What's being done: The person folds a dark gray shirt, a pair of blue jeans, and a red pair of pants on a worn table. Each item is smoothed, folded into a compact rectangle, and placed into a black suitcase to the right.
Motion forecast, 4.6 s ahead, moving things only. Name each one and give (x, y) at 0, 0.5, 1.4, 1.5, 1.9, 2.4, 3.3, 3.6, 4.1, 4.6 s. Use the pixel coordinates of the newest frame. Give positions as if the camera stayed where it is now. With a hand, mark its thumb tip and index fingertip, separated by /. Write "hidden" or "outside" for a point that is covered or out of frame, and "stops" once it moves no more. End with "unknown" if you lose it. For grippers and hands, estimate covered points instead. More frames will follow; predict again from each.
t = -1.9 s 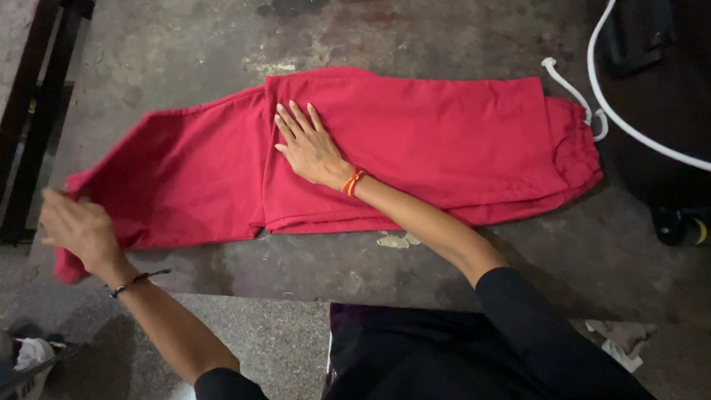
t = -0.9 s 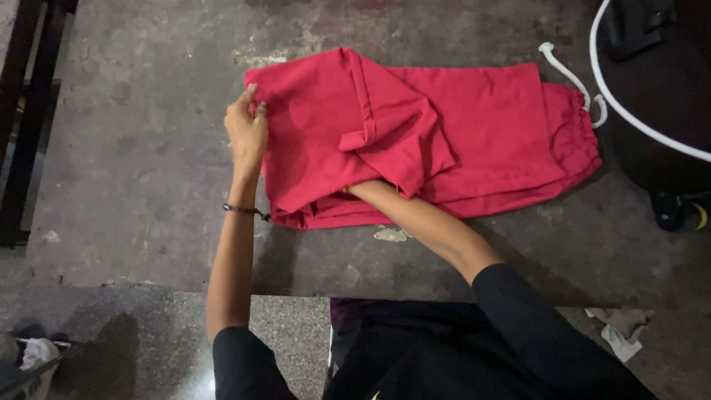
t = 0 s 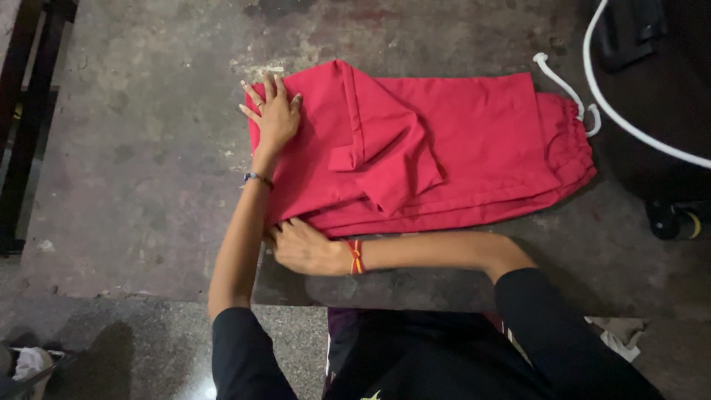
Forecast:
left hand: (299, 98)/(277, 77) (302, 95)/(281, 73) (301, 100)/(288, 85) (303, 99)/(289, 85) (307, 101)/(300, 85) (327, 112)/(302, 84) (327, 112)/(302, 85) (326, 112)/(301, 85) (326, 112)/(301, 86) (330, 116)/(303, 83)
right hand: (285, 249)/(279, 237) (330, 244)/(307, 226) (538, 80)/(517, 91) (563, 77)/(527, 78) (580, 148)/(572, 127) (523, 180)/(506, 149) (509, 169)/(501, 153) (508, 155)/(507, 146) (531, 123)/(546, 107) (529, 175)/(528, 133)

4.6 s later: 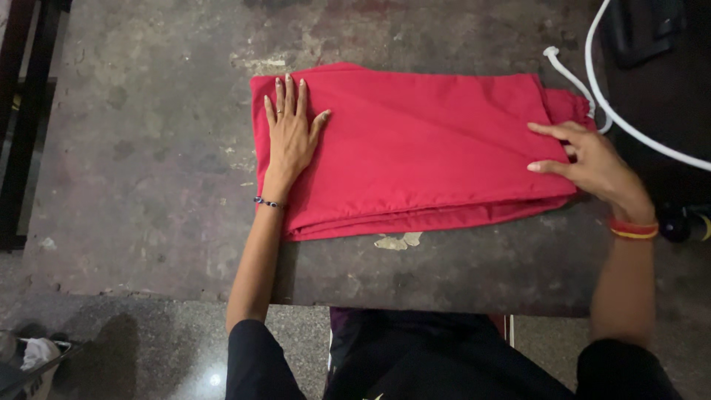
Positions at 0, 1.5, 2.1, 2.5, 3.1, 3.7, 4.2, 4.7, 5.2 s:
red drawstring pants: (422, 151) (420, 161) (421, 160) (417, 160) (434, 156) (434, 156) (447, 154) (439, 154) (460, 156)
left hand: (328, 114)/(299, 81) (402, 221)/(445, 187) (422, 230)/(463, 198) (428, 233)/(463, 201) (432, 241)/(472, 217) (438, 242)/(474, 222) (355, 229)/(382, 197) (287, 241)/(277, 214) (297, 238)/(291, 232)
right hand: (529, 171)/(528, 128) (524, 163)/(530, 125) (547, 162)/(549, 121) (538, 154)/(534, 117) (573, 149)/(575, 106) (578, 146)/(580, 114) (510, 141)/(511, 111) (361, 97)/(358, 74) (307, 96)/(321, 81)

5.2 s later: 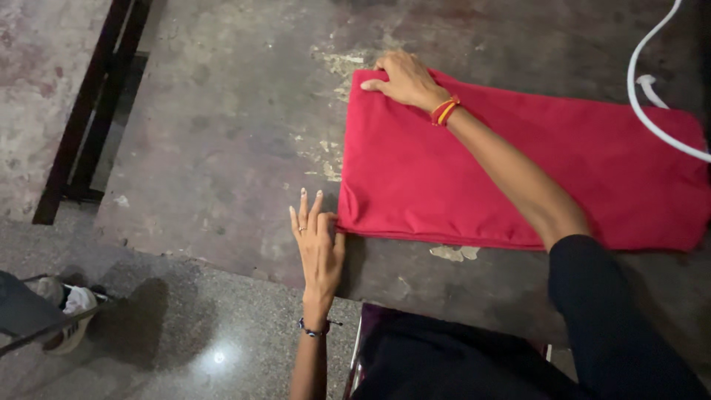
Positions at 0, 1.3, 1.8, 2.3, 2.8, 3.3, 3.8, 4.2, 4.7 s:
red drawstring pants: (520, 169) (464, 141) (454, 141) (455, 144) (454, 143) (457, 144) (455, 142) (490, 140) (533, 138)
left hand: (340, 227)/(336, 220) (324, 107)/(326, 73) (348, 94)/(333, 65) (349, 96)/(335, 69) (349, 96)/(336, 69) (348, 98)/(335, 71) (323, 117)/(295, 91) (467, 102)/(448, 26) (601, 164)/(613, 92)
right hand: (367, 87)/(382, 75) (337, 97)/(335, 61) (367, 99)/(381, 59) (482, 109)/(521, 69) (504, 108)/(537, 76) (492, 141)/(525, 103) (509, 142)/(546, 104) (551, 128)/(554, 102) (612, 147)/(636, 98)

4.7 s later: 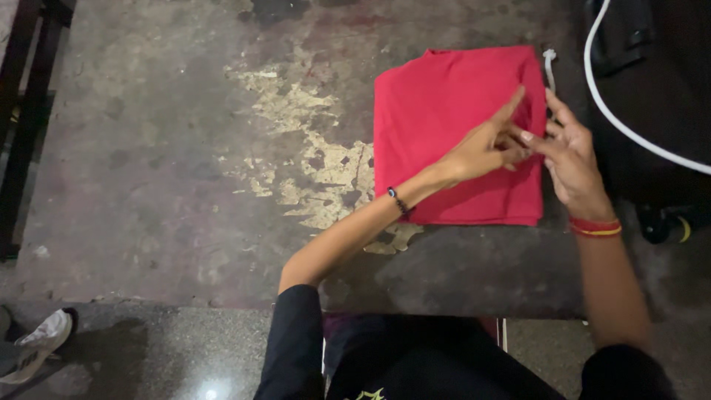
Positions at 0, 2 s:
red drawstring pants: (460, 136) outside
left hand: (519, 153)/(517, 88) outside

